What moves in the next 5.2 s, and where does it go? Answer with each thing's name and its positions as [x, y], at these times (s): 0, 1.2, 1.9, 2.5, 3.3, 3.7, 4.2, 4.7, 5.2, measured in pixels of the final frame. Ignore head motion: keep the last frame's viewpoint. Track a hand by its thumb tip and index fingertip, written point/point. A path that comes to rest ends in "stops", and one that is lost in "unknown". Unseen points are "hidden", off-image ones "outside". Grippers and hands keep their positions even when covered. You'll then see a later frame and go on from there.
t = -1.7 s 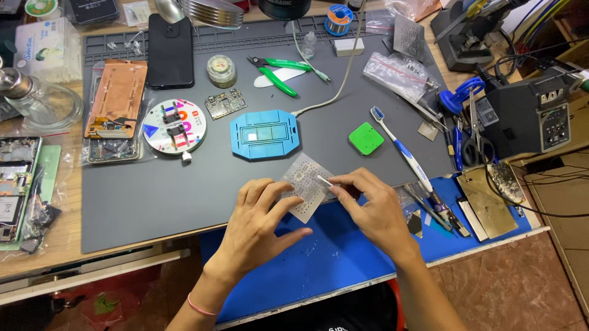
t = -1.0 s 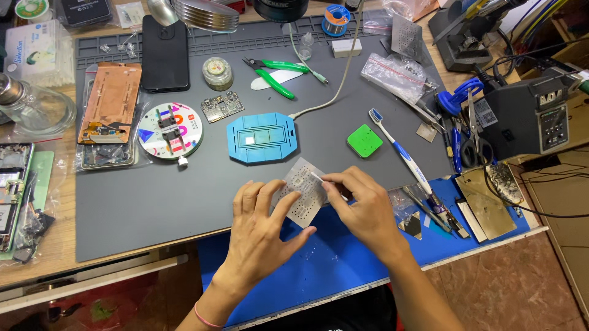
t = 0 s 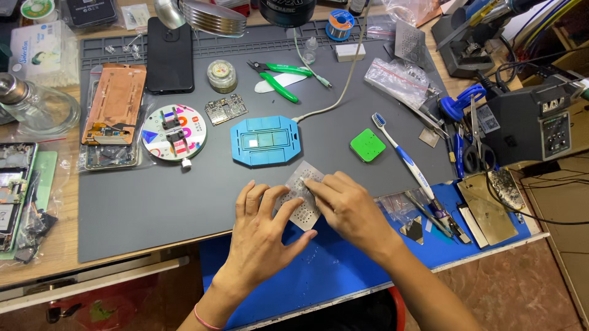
white cotton swab: [306, 181] hidden [307, 180] [301, 177] [317, 172] [318, 174] [301, 186] [297, 195] hidden
left hand: [316, 231]/[299, 199] [315, 232]/[300, 200] [315, 234]/[294, 198] [313, 235]/[294, 202] [312, 236]/[293, 204] [311, 236]/[293, 204] [307, 234]/[288, 202] [301, 224]/[285, 198] [302, 223]/[288, 200]
right hand: [313, 197]/[306, 180] [321, 195]/[313, 177] [319, 195]/[308, 179] [311, 195]/[300, 179] [329, 187]/[317, 172] [332, 189]/[319, 173] [310, 202]/[301, 187] [307, 212]/[300, 195] [325, 192]/[314, 177]

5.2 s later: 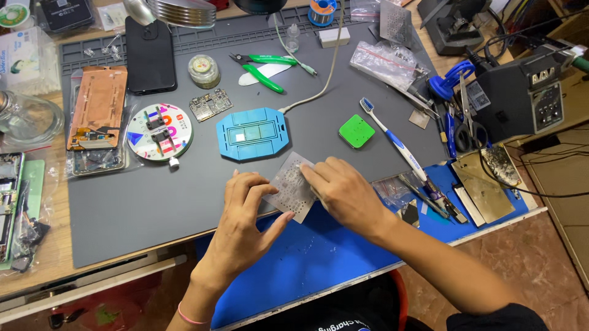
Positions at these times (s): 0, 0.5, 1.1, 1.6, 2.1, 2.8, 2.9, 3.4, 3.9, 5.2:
perforated metal stencil: [296, 187] [297, 188] [274, 175] [267, 186] stops
white cotton swab: hidden hidden [347, 165] [301, 186] [294, 177] [294, 184] [290, 186] [288, 185] [286, 194] [294, 178]
left hand: [293, 213]/[276, 190] [301, 226]/[280, 194] [266, 196]/[249, 172] [250, 197]/[245, 180] [252, 196]/[241, 180] [253, 198]/[242, 182] [253, 197]/[242, 181] [253, 197]/[242, 181] [246, 196]/[237, 179] [280, 211]/[257, 181]
right hand: [314, 180]/[303, 166] [319, 180]/[304, 165] [349, 169]/[341, 160] [304, 193]/[303, 184] [300, 185]/[295, 182] [300, 192]/[291, 185] [298, 198]/[289, 191] [297, 198]/[287, 186] [291, 198]/[283, 193] [301, 186]/[295, 183]

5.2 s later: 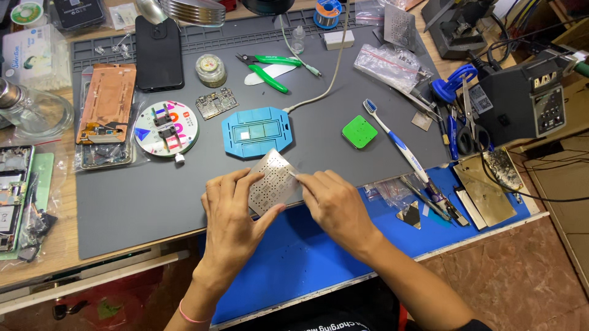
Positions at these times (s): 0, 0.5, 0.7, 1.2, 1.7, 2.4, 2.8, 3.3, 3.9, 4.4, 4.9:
perforated metal stencil: [271, 184] [270, 186] [269, 184] [271, 185] [270, 185] [269, 185] [270, 185] [271, 183] [293, 207] [317, 209] [319, 212]
white cotton swab: [296, 176] [293, 179] [294, 173] [287, 181] [287, 172] [284, 181] [282, 187] [290, 182] [360, 174] [325, 188] [313, 205]
left hand: [282, 208]/[260, 178] [282, 209]/[260, 183] [281, 208]/[259, 184] [282, 208]/[260, 185] [282, 207]/[260, 186] [281, 209]/[258, 187] [280, 209]/[258, 187] [280, 209]/[259, 186] [261, 204]/[289, 210] [306, 217]/[320, 217] [307, 215]/[320, 216]
right hand: [304, 184]/[297, 181] [301, 193]/[291, 183] [302, 187]/[294, 178] [296, 195]/[286, 182] [296, 188]/[286, 176] [289, 189]/[281, 178] [293, 201]/[283, 189] [301, 194]/[290, 183] [363, 176]/[356, 171] [330, 194]/[326, 187] [320, 210]/[315, 204]

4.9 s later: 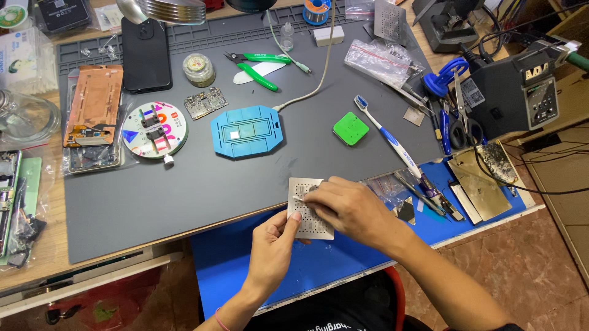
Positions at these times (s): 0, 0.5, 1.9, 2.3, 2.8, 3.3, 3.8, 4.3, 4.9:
perforated metal stencil: [311, 209] [310, 208] [311, 204] [309, 205] [311, 205] [278, 194] [279, 193] [285, 189] [324, 164]
white cotton swab: [305, 202] [310, 197] [328, 187] [315, 193] [332, 159] [326, 135] stops
left hand: [299, 213]/[313, 213] [298, 214]/[312, 214] [297, 210]/[311, 206] [296, 210]/[311, 209] [299, 212]/[310, 204] [270, 214]/[279, 212] [269, 210]/[264, 185] [160, 194]/[212, 231] [185, 172]/[201, 197]
right hand: [312, 207]/[307, 201] [317, 205]/[312, 197] [347, 196]/[327, 177] [327, 198]/[322, 191] [340, 167]/[337, 155] [331, 189]/[331, 168] [308, 203]/[306, 200] [320, 199]/[315, 191] [354, 174]/[349, 170]

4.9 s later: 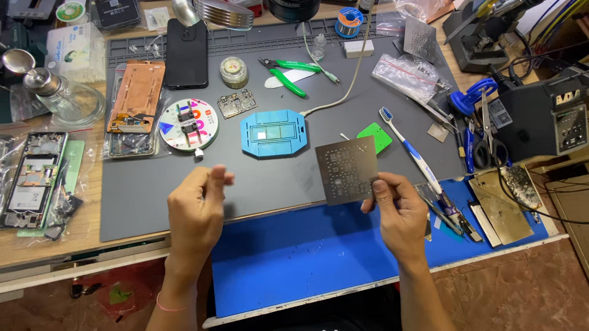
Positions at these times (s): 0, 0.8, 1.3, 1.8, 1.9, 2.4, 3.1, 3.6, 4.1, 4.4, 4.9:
perforated metal stencil: [348, 170] [353, 171] [354, 165] [349, 154] [342, 134] [297, 106] [303, 95] [319, 96] [289, 135] [285, 134] [291, 132]
left hand: [220, 164]/[230, 190] [265, 169]/[248, 112] [270, 156]/[256, 107] [267, 145]/[260, 100] [267, 146]/[262, 102] [264, 143]/[257, 105] [263, 137]/[255, 108] [263, 137]/[254, 108] [257, 137]/[258, 113] stops
right hand: [377, 183]/[372, 179] [384, 183]/[375, 177] [378, 184]/[375, 181] [388, 157]/[383, 154] [375, 136]/[371, 129] [323, 91]/[317, 81] [334, 80]/[329, 70] [339, 107]/[351, 74] [314, 130]/[312, 122] stops

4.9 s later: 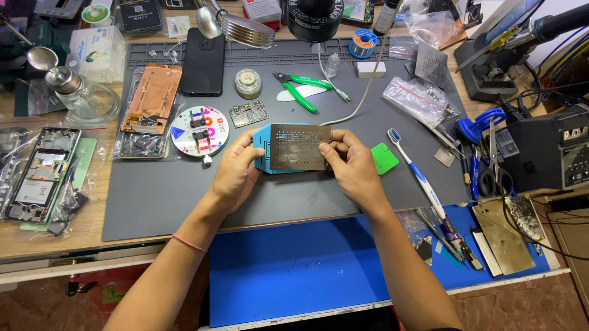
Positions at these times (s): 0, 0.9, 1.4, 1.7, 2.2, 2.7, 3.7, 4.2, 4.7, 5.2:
perforated metal stencil: [300, 148] [295, 144] [294, 144] [294, 145] [294, 146] [294, 146] [293, 146] [293, 147] [293, 147] [306, 136]
left hand: [263, 150]/[270, 128] [263, 155]/[270, 127] [264, 157]/[271, 127] [268, 159]/[271, 127] [273, 156]/[271, 126] [272, 158]/[271, 128] [274, 158]/[272, 128] [276, 155]/[273, 128] [275, 154]/[270, 126] [257, 148]/[270, 128]

